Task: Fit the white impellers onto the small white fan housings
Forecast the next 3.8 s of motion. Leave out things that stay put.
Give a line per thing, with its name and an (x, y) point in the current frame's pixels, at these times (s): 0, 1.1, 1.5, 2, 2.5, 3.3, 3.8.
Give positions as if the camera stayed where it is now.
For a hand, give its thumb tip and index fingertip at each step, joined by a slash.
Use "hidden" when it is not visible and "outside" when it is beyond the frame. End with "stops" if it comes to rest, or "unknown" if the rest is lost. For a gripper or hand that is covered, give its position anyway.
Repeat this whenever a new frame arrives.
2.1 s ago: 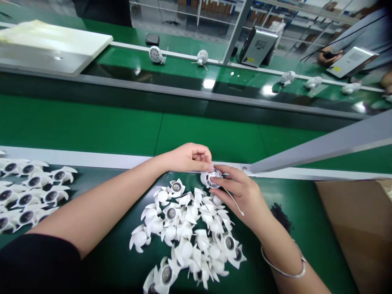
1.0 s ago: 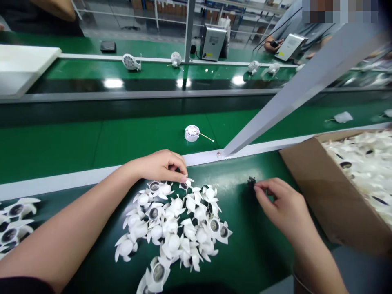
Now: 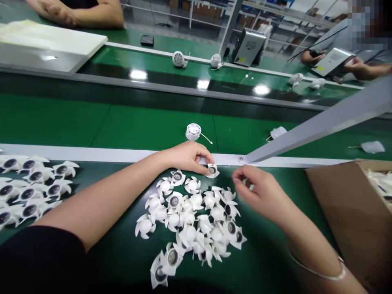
white fan housing with wire: (279, 133) (279, 133) (255, 144) (218, 161) (214, 165) (178, 132) (178, 132)
white impeller: hidden hidden hidden hidden hidden (200, 175) (218, 173)
left hand: (210, 175)/(212, 166) (208, 172)/(210, 165) (208, 173)/(211, 165) (211, 153)/(208, 157) (213, 164)/(210, 161) (196, 182)/(207, 180) (212, 177)/(218, 180)
right hand: (238, 181)/(236, 184) (231, 173)/(223, 172) (239, 121)/(236, 123) (220, 170)/(222, 163) (215, 175)/(210, 170) (275, 203)/(278, 211) (268, 204)/(267, 205)

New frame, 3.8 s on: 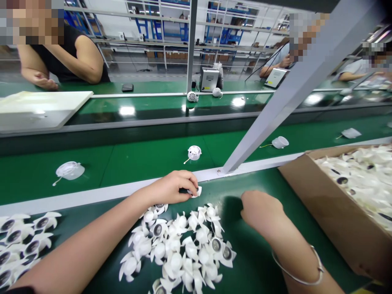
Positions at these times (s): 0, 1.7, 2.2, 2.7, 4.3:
white fan housing with wire: (280, 143) hidden (257, 149) (192, 165) (179, 156)
left hand: (191, 196)/(197, 199) (193, 202)/(198, 190) (192, 190)/(193, 180) unknown
right hand: (251, 211)/(248, 212) (268, 152)/(267, 145) (273, 153)/(286, 145) (213, 190)/(220, 180) (254, 201)/(256, 210)

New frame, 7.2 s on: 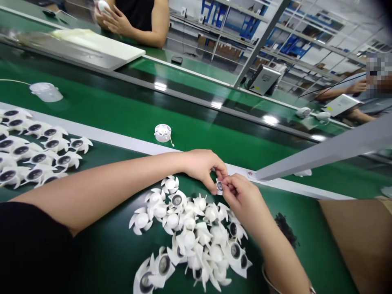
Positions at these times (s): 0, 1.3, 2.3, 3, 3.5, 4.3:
white fan housing with wire: (303, 172) (344, 193) (217, 184) (199, 141) stops
white impeller: hidden hidden hidden (172, 166) (206, 163) (230, 193)
left hand: (215, 195)/(226, 183) (226, 180)/(229, 169) (198, 193)/(207, 176) (163, 167)/(172, 155) (206, 163)/(206, 166) (224, 193)/(233, 182)
right hand: (224, 185)/(221, 188) (335, 193)/outside (232, 192)/(227, 184) (287, 227)/(287, 236) (286, 227)/(272, 226) (247, 198)/(243, 200)

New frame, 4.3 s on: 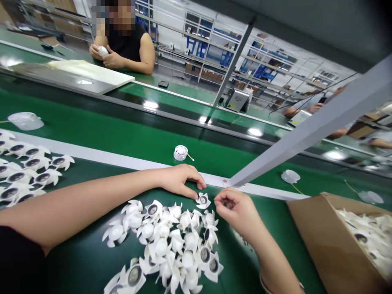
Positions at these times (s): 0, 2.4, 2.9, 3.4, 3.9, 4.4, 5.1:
white fan housing with wire: (290, 176) (290, 176) (290, 176) (290, 176) (232, 164) (271, 202) (235, 190)
left hand: (197, 200)/(206, 190) (197, 209)/(203, 197) (197, 209)/(203, 197) (197, 207)/(204, 196) (198, 206)/(205, 197) (199, 204)/(208, 203) (198, 197)/(211, 194)

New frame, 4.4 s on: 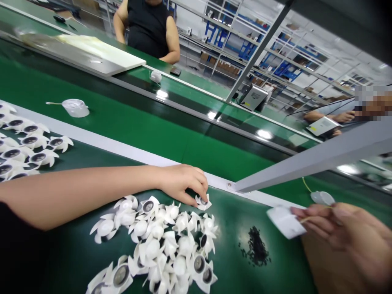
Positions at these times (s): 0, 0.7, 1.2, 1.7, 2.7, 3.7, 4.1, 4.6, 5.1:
white fan housing with wire: (286, 221) (248, 199) (203, 195) (205, 196) (58, 115) stops
white impeller: hidden hidden hidden hidden (202, 212) (200, 194) (200, 195) (189, 208) (192, 202)
left hand: (199, 208)/(210, 208) (199, 200)/(214, 198) (208, 193)/(213, 186) (206, 195)/(211, 185) (202, 212)/(197, 210) (198, 200)/(207, 190) (198, 199)/(204, 190) (188, 215)/(198, 199) (190, 211)/(197, 202)
right hand: (319, 205)/(310, 212) (240, 208)/(242, 203) (207, 205)/(203, 198) (205, 204)/(203, 196) (251, 242)/(251, 255) (249, 243)/(245, 255) (246, 240)/(250, 254) (261, 236)/(260, 242) (202, 200)/(201, 205)

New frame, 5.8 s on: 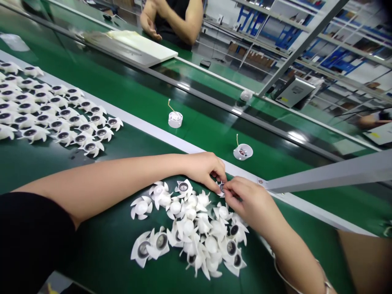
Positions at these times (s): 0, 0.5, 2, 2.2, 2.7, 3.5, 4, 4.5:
white fan housing with wire: (243, 152) (243, 152) (224, 184) (251, 168) stops
white impeller: hidden hidden hidden (185, 191) (197, 178) (217, 190) (216, 184) (218, 184)
left hand: (220, 193)/(225, 188) (220, 193)/(226, 187) (226, 179)/(221, 169) (185, 196)/(202, 180) (202, 181)/(205, 171) (215, 200)/(223, 188) (213, 188)/(221, 183) (214, 187)/(220, 181)
right hand: (227, 190)/(223, 193) (241, 154)/(226, 138) (223, 194)/(224, 188) (267, 190)/(266, 181) (282, 246)/(288, 249) (243, 208)/(239, 211) (264, 201)/(261, 200) (277, 251)/(273, 251)

